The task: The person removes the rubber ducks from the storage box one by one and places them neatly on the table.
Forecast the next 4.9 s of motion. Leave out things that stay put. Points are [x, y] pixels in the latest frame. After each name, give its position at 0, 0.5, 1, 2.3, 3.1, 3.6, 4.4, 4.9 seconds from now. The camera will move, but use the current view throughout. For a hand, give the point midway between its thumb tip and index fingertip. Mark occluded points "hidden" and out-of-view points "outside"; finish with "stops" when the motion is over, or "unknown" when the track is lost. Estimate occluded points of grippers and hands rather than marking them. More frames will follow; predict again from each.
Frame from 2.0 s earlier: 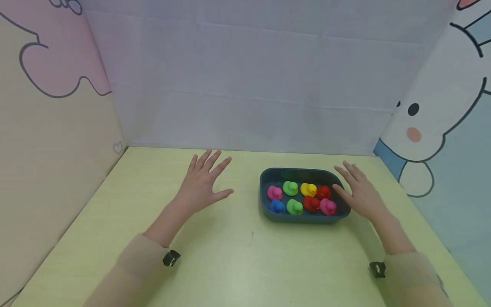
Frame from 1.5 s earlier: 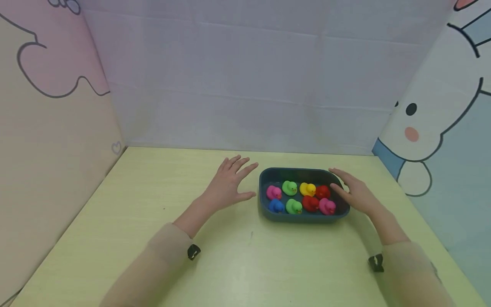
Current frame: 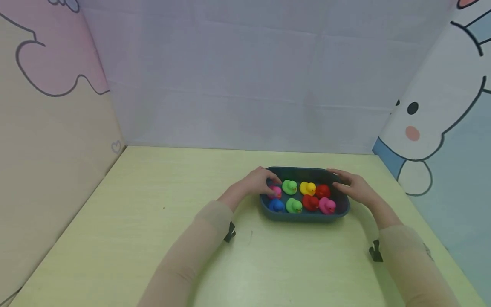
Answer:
pink rubber duck: [275, 192] [276, 192] [276, 189] [262, 170] [243, 161] [239, 167] stops
left hand: [278, 190] [277, 191] [277, 188] [261, 166] [242, 159] [238, 164] [236, 167] [238, 163]

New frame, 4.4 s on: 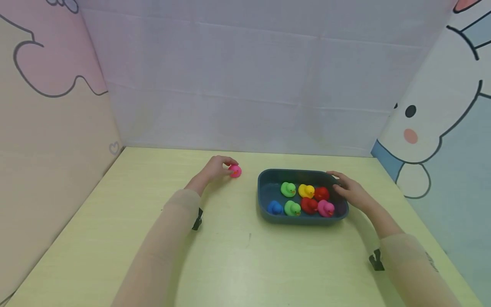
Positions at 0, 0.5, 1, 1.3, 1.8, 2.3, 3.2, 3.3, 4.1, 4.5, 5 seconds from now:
left hand: [235, 168] [236, 165] [243, 165] [251, 169] [266, 182] [277, 196] [279, 207] [279, 208] [279, 208] [280, 205] [276, 202]

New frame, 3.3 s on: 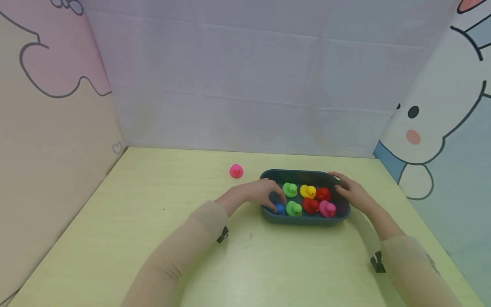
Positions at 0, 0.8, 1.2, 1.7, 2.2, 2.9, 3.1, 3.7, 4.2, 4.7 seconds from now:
blue rubber duck: [278, 209] [279, 208] [280, 207] [277, 204] [270, 197] [252, 184] [245, 181] [228, 170] [222, 168] [221, 168]
left hand: [280, 208] [280, 209] [281, 206] [278, 202] [272, 194] [253, 183] [245, 179] [227, 170] [222, 168] [220, 167]

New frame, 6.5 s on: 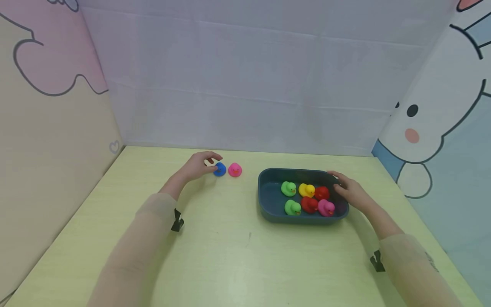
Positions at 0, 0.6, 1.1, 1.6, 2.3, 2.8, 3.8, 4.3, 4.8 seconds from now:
left hand: [218, 164] [228, 161] [240, 164] [256, 170] [276, 184] [288, 193] [298, 205] stops

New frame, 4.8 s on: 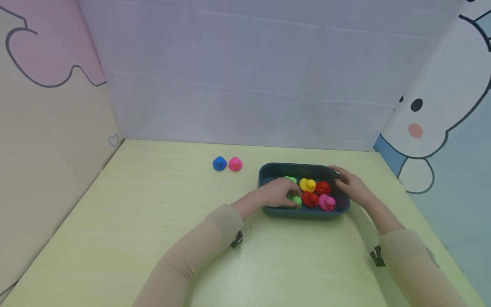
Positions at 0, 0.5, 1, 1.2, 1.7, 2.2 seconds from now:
green rubber duck: [295, 201] [296, 198] [297, 198] [296, 196] [291, 188] [280, 181]
left hand: [299, 203] [299, 198] [299, 197] [298, 196] [292, 187] [280, 180]

